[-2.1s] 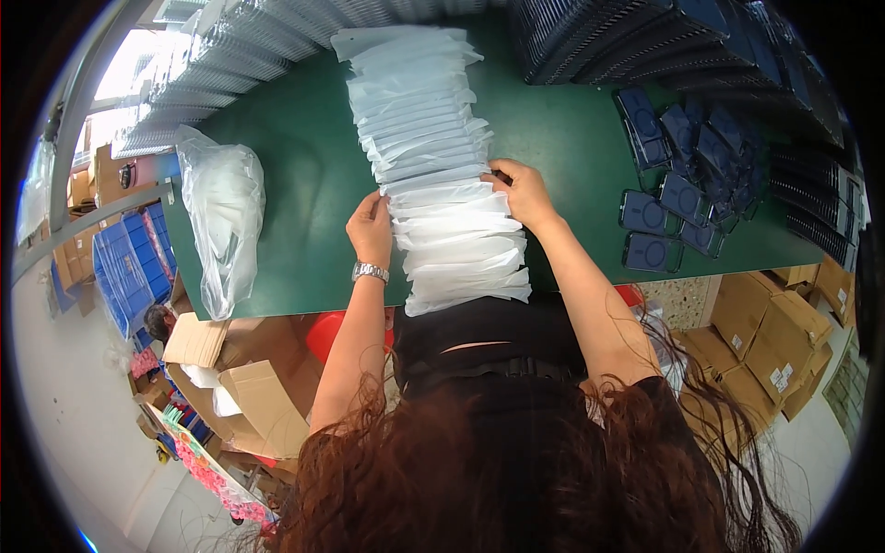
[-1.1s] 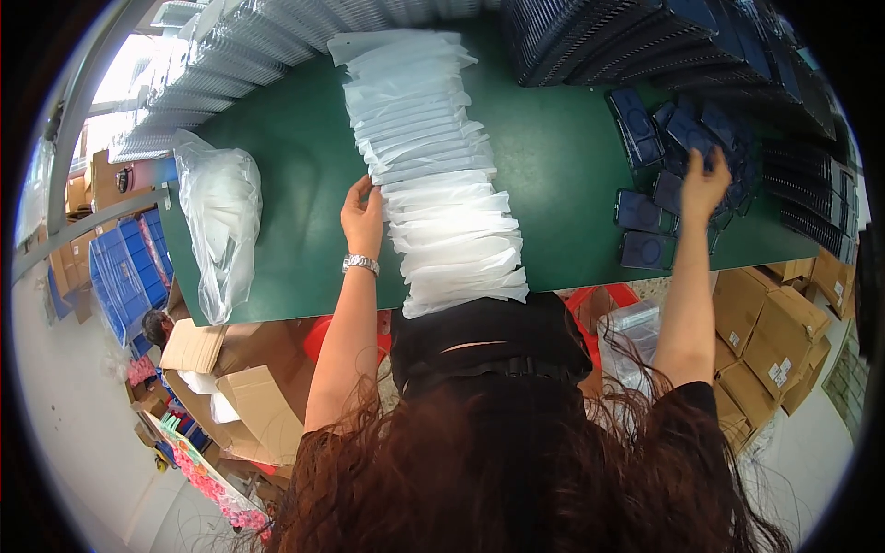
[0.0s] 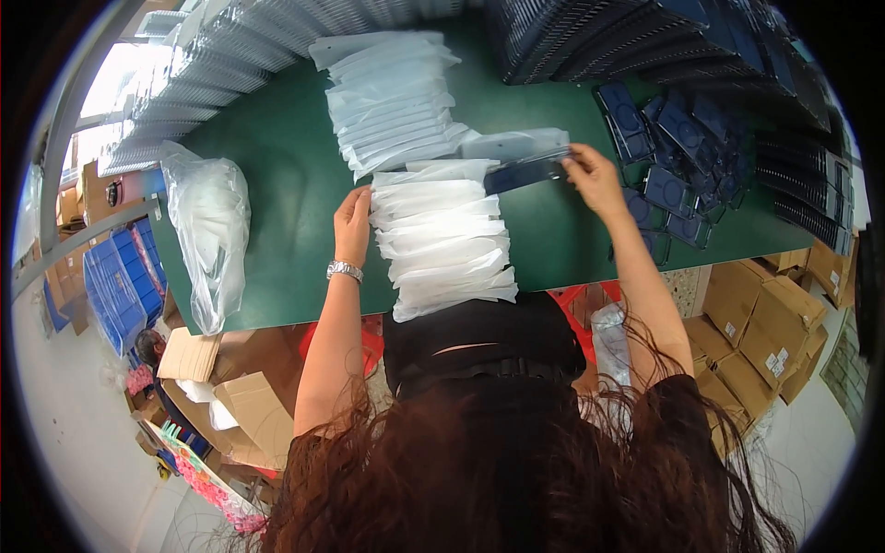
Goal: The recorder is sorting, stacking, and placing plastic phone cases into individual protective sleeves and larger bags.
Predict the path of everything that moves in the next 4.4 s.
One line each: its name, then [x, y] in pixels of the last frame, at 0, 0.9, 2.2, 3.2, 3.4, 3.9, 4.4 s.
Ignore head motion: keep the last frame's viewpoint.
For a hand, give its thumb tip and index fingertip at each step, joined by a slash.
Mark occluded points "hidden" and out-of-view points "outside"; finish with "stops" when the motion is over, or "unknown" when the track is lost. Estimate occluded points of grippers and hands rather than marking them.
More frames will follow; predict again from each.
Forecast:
bundle of empty white sleeves: [441, 241] [444, 260] [431, 244] [430, 238] [438, 242] [434, 230] [424, 238]
navy phone case: [527, 171] [519, 202] [561, 153] hidden hidden hidden hidden
navy phone case: [516, 144] [505, 186] [556, 138] hidden hidden hidden hidden
left hand: [369, 191]/[375, 190] [397, 198]/[399, 172] [362, 196]/[363, 195] [428, 286]/[433, 241] [435, 278]/[429, 210] [435, 263]/[407, 200] [265, 281]/[244, 271]
right hand: [566, 162]/[565, 147] [540, 181]/[535, 167] [599, 147]/[597, 140] [452, 210]/[445, 186] [447, 222]/[441, 205] [446, 264]/[416, 190] [451, 273]/[404, 212]

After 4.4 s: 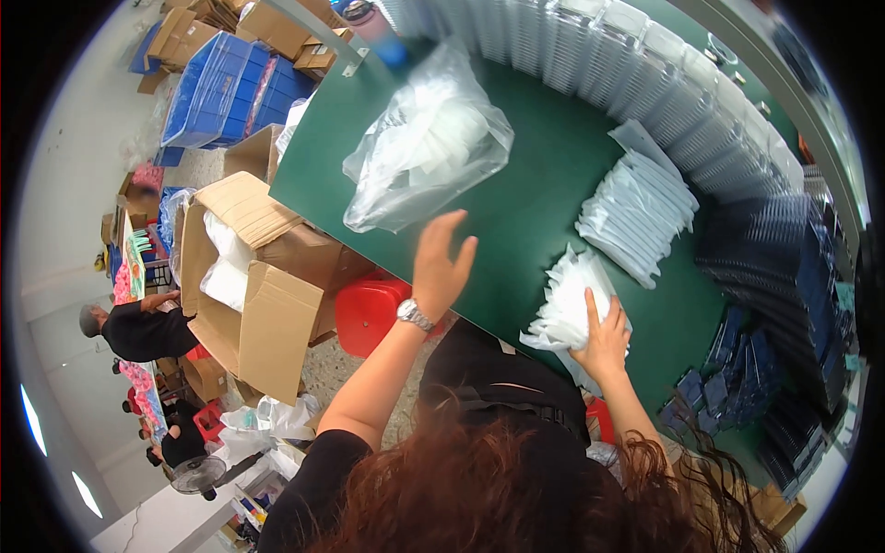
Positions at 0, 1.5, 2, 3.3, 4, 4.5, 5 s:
large clear plastic bag of sleeves: [430, 141] [429, 138] [421, 133] [393, 111] [411, 129] [397, 125] [406, 131]
bundle of empty white sleeves: [574, 311] [547, 292] [567, 251] [380, 132] [372, 131] stops
small white card: hidden hidden [506, 320] [506, 320] [518, 329] [463, 256] [400, 177]
left hand: [475, 243]/[466, 217] [382, 165]/[377, 161] [364, 157]/[363, 153] [394, 151]/[385, 129] [393, 191]/[376, 180] [376, 208]/[358, 188] [431, 271]/[401, 225]
right hand: [578, 351]/[597, 290] [534, 312]/[573, 269] [532, 285]/[575, 224] [381, 130]/[381, 96] [530, 336]/[537, 321] [359, 167]/[366, 164] [542, 173]/[548, 160]

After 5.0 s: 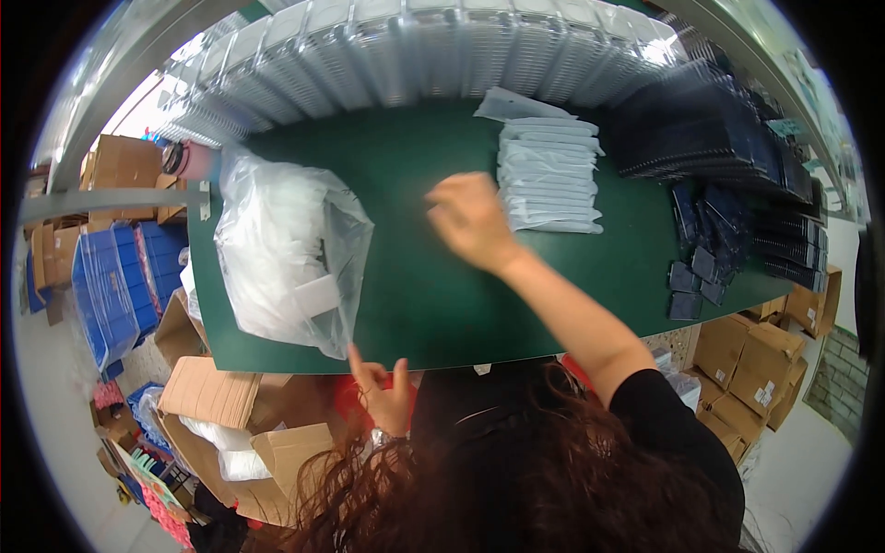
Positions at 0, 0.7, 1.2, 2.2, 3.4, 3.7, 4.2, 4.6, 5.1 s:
stack of sleeved phone cases: [549, 169] [561, 263] [564, 300] [573, 310] stops
navy phone case: hidden hidden [544, 239] [550, 232] [556, 240] [646, 211] [690, 197] stops
navy phone case: hidden hidden hidden hidden hidden hidden [624, 252] [612, 244] [721, 220]
left hand: [403, 360]/[349, 342] [534, 318]/[558, 265] [511, 237]/[499, 219] [503, 217]/[494, 218] [508, 234]/[503, 238] [501, 226]/[497, 227] [510, 249]/[507, 246] [498, 238]/[496, 241] [500, 246]/[490, 233]
right hand: [439, 212]/[437, 196] [548, 218]/[538, 210] [569, 237]/[557, 232] [591, 230]/[592, 223] [587, 239]/[587, 239] [673, 219]/[672, 214] [594, 258]/[586, 242] [585, 246]/[586, 240] [700, 223]/[706, 215]

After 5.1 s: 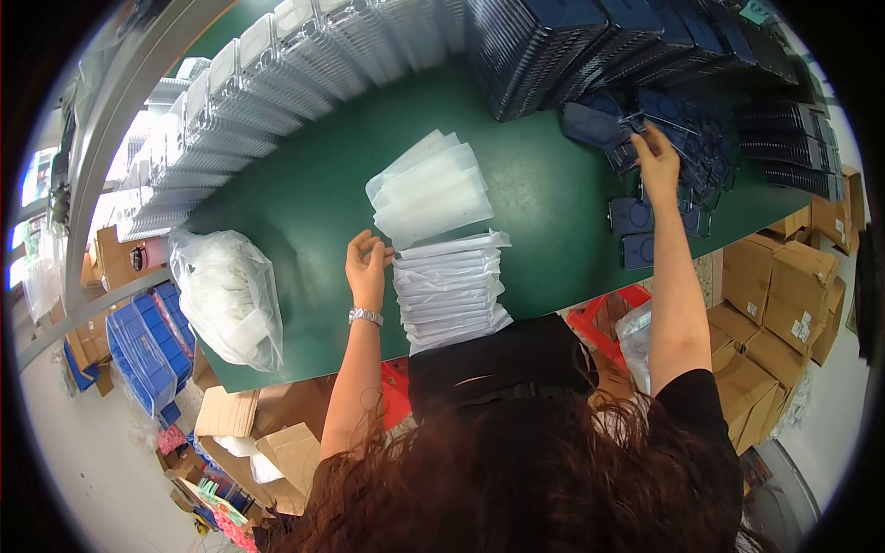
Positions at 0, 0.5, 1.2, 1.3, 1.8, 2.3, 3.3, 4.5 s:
navy phone case: hidden [435, 236] [468, 211] [510, 182] [556, 154] stops
navy phone case: hidden hidden hidden hidden [453, 251] [443, 243] [606, 180] [606, 180]
navy phone case: hidden hidden hidden hidden hidden hidden [434, 259] [621, 138]
left hand: [379, 243]/[373, 232] [388, 253]/[393, 239] [381, 245]/[382, 245] [376, 250]/[378, 249] [389, 265]/[391, 250] [384, 255]/[385, 255] [387, 272]/[391, 259] [380, 264]/[380, 261]
right hand: [629, 138]/[638, 126] [479, 227]/[472, 212] [504, 195]/[510, 191] [549, 173]/[552, 168] [502, 240]/[494, 225] [471, 247]/[468, 236] [469, 249]/[463, 233] [658, 137]/[662, 134]

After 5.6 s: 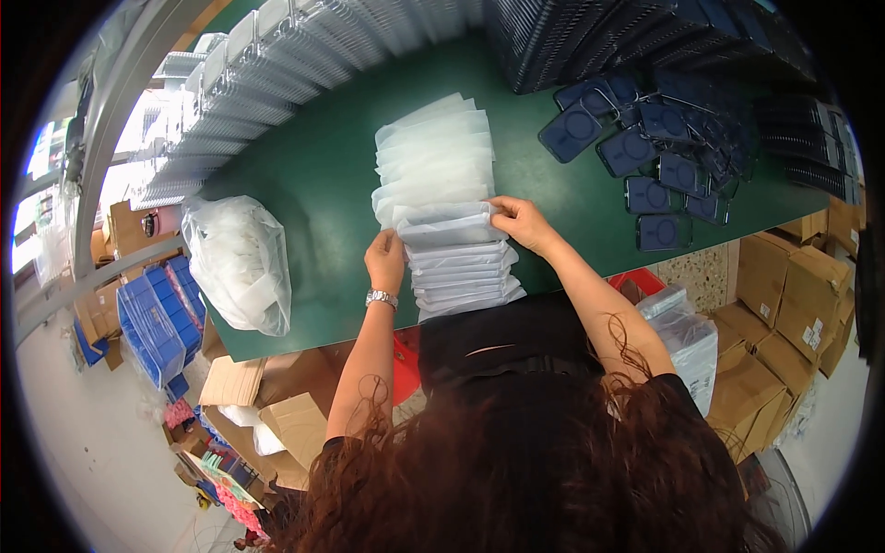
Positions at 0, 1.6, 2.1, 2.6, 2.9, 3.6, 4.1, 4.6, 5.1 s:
navy phone case: hidden [445, 230] [519, 184] [657, 82] [657, 82] hidden hidden hidden hidden
navy phone case: hidden hidden hidden [462, 242] [460, 241] [630, 111] [646, 93] [646, 93] hidden
navy phone case: hidden hidden hidden hidden hidden hidden [451, 248] [540, 191] [639, 92]
left hand: [398, 234]/[402, 234] [399, 236]/[399, 239] [394, 233]/[396, 233] [413, 255]/[414, 235] [413, 249]/[416, 241] [399, 246]/[402, 244] [411, 264]/[409, 252] [388, 260]/[392, 259] [409, 280]/[409, 265]
right hand: [490, 215]/[484, 205] [477, 221]/[483, 215] [552, 169]/[551, 156] [525, 232]/[518, 216] [486, 227]/[481, 218] [669, 117]/[671, 108] [496, 249]/[488, 234] [579, 181]/[580, 166] [588, 182]/[581, 179]

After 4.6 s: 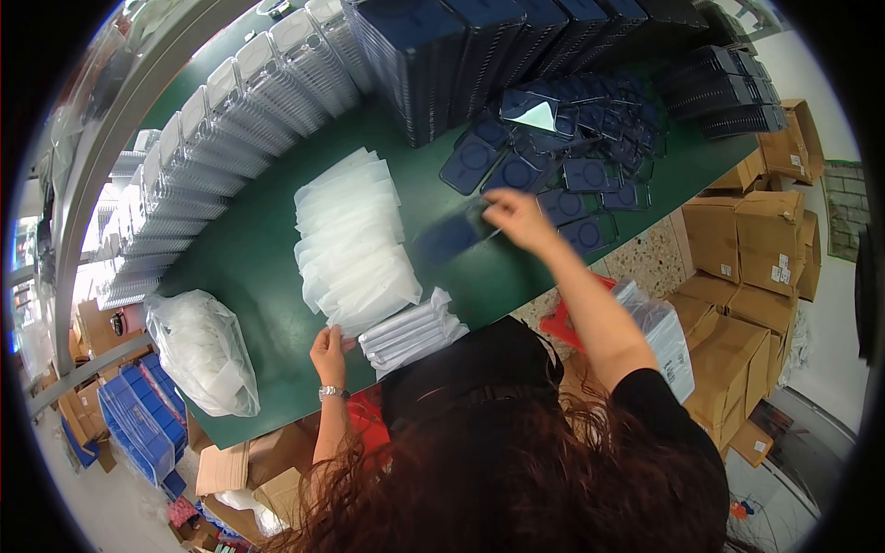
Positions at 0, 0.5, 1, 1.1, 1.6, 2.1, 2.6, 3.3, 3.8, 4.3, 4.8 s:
navy phone case: [458, 232] [531, 110] stops
navy phone case: hidden [398, 321] [391, 309] [390, 304] [586, 90] [594, 96] stops
navy phone case: hidden hidden hidden hidden hidden [391, 322] [386, 320] [595, 173] [590, 187] stops
left hand: [336, 327]/[340, 327] [358, 342]/[356, 329] [350, 332]/[352, 330] [345, 332]/[348, 330] [354, 345]/[349, 336] [350, 345]/[350, 333] [351, 338]/[354, 337] [349, 351]/[340, 342] [355, 342]/[353, 338] [352, 349]/[342, 337] [347, 349]/[351, 348]
right hand: [491, 213]/[490, 198] [496, 212]/[491, 210] [423, 297]/[418, 287] [432, 280]/[429, 270] [608, 109]/[618, 102] [429, 308]/[417, 298] [416, 308]/[423, 301] [631, 164]/[638, 161] [426, 310]/[421, 300] [435, 295]/[426, 286] [431, 297]/[433, 285]

